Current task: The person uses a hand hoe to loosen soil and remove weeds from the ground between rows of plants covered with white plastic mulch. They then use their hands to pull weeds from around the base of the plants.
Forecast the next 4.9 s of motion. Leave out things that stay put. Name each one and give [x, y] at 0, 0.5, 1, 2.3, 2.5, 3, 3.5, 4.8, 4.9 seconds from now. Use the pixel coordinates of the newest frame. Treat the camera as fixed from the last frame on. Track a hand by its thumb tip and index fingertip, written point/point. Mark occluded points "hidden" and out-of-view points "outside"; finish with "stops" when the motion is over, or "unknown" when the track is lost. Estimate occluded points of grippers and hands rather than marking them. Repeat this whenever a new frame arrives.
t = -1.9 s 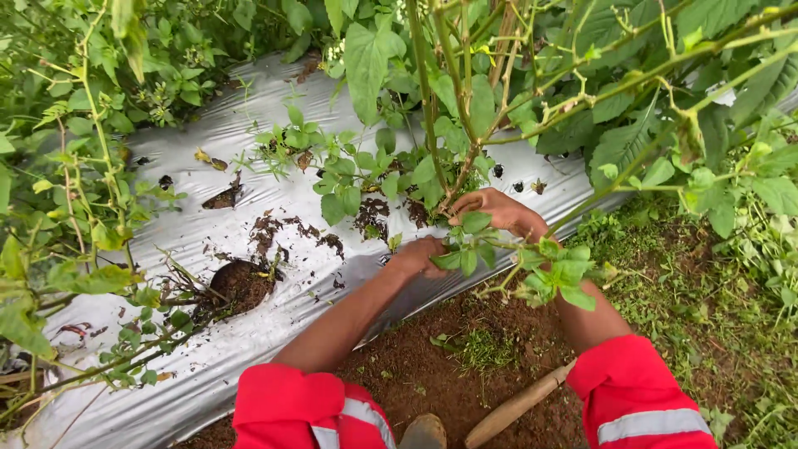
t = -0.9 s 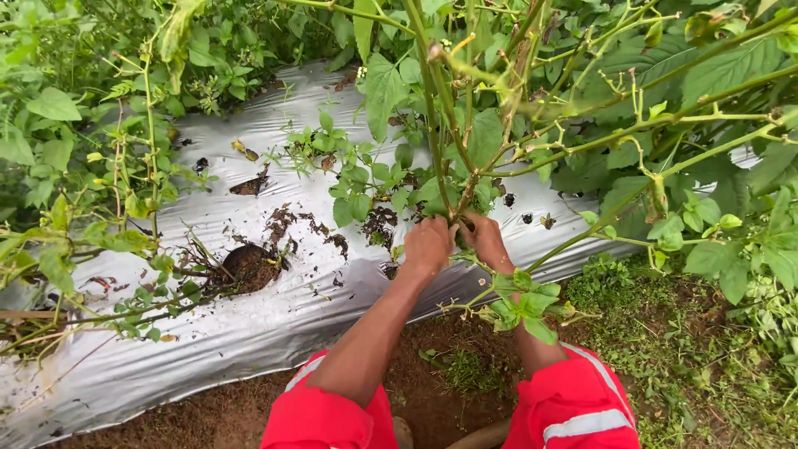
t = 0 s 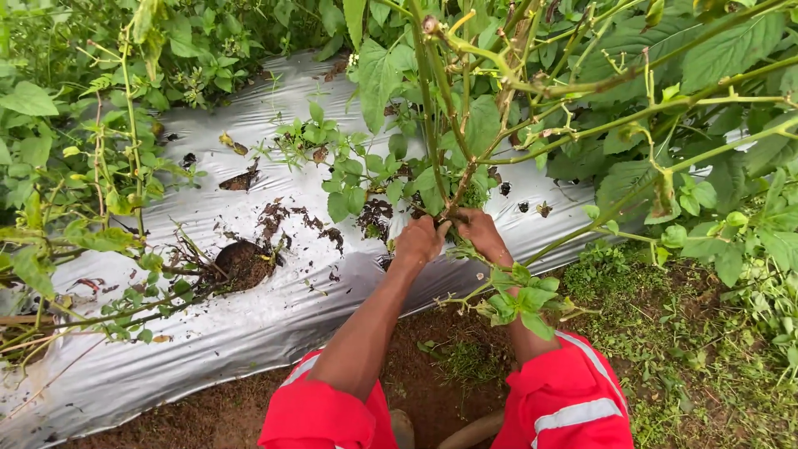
fine-leaved weed clump: [459, 237] [456, 238] [459, 241] [455, 234] [462, 231] [456, 236] [459, 296] [453, 345] [453, 345]
broad-leaved weed sprig: hidden hidden hidden [382, 173] [382, 173] [382, 173] [387, 172] [481, 335] [481, 335]
left hand: [452, 223]/[432, 231] [445, 230]/[429, 235] [426, 217]/[420, 217] [439, 227]/[432, 222] [433, 232]/[438, 225] [424, 233]/[429, 220] [415, 224]/[420, 207] [407, 217]/[414, 213] [404, 212]/[410, 207]
right hand: [454, 227]/[447, 225] [449, 222]/[451, 208] [498, 252]/[467, 219] [453, 241]/[467, 216] [459, 239]/[466, 220] [448, 254]/[455, 250] [453, 273]/[455, 285] [469, 246]/[452, 240] [463, 246]/[460, 244]

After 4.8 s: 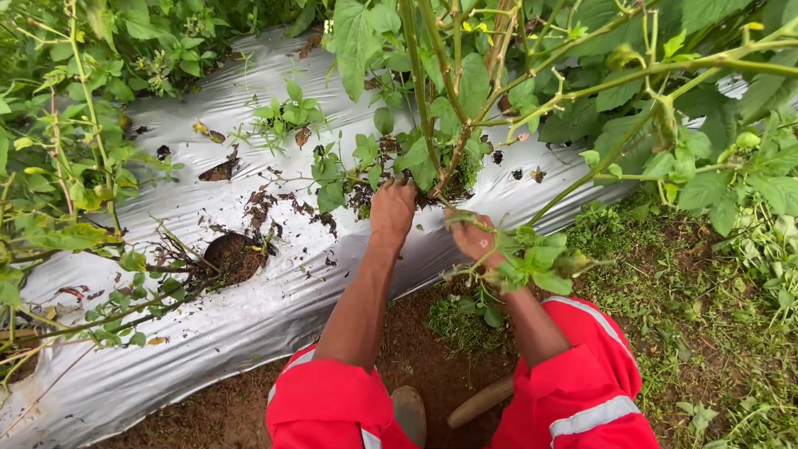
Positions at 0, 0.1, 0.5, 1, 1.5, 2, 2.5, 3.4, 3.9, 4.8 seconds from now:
small weed tuft with soil: [466, 168] [466, 168] [466, 168] [466, 168] [466, 168] [466, 168] [466, 168] [466, 168] [472, 166] [449, 179]
left hand: [406, 195]/[412, 192] [402, 191]/[408, 185] [380, 185]/[382, 164] [419, 224]/[414, 227] [442, 240]/[439, 244] [459, 230]/[455, 237] [479, 218]/[475, 215] [463, 185]/[445, 179] [458, 191]/[451, 183] [472, 203]/[478, 209]
right hand: [471, 221]/[452, 215] [463, 221]/[459, 219] [461, 218]/[464, 209] [456, 219]/[464, 217] [457, 215]/[464, 219] [483, 197]/[486, 198] [483, 187]/[494, 160] [481, 183]/[474, 173] [486, 175]/[486, 173] [485, 190]/[474, 168]

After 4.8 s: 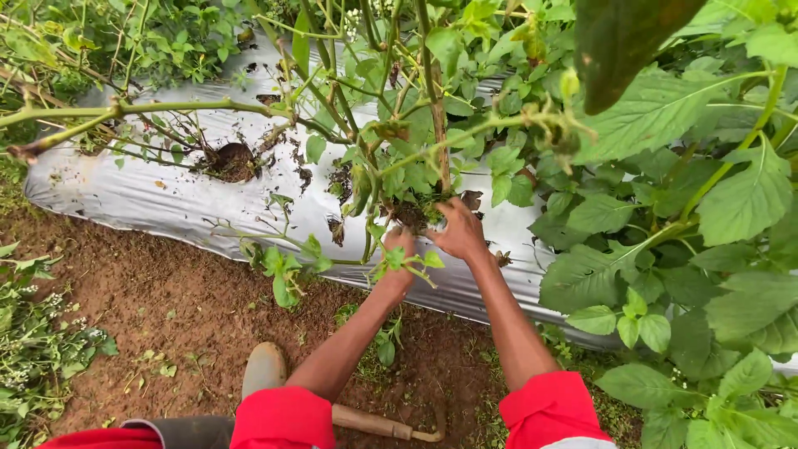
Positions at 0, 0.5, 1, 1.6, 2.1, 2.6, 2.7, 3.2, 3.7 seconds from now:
small weed tuft with soil: [431, 212] [419, 213] [417, 246] [403, 341] stops
left hand: [410, 236]/[414, 246] [423, 286]/[405, 288] [403, 278]/[395, 269] [369, 214]/[369, 209] [387, 203]/[391, 190] [398, 206]/[399, 178] [397, 204]/[400, 179] [398, 198]/[402, 178] [400, 187]/[399, 178]
right hand: [428, 233]/[435, 210] [421, 228]/[425, 226] [420, 265]/[420, 259] [423, 208]/[427, 201] [409, 210]/[446, 200] [417, 207]/[427, 194] [412, 205]/[416, 199] [421, 206]/[425, 196] [415, 201]/[417, 198]

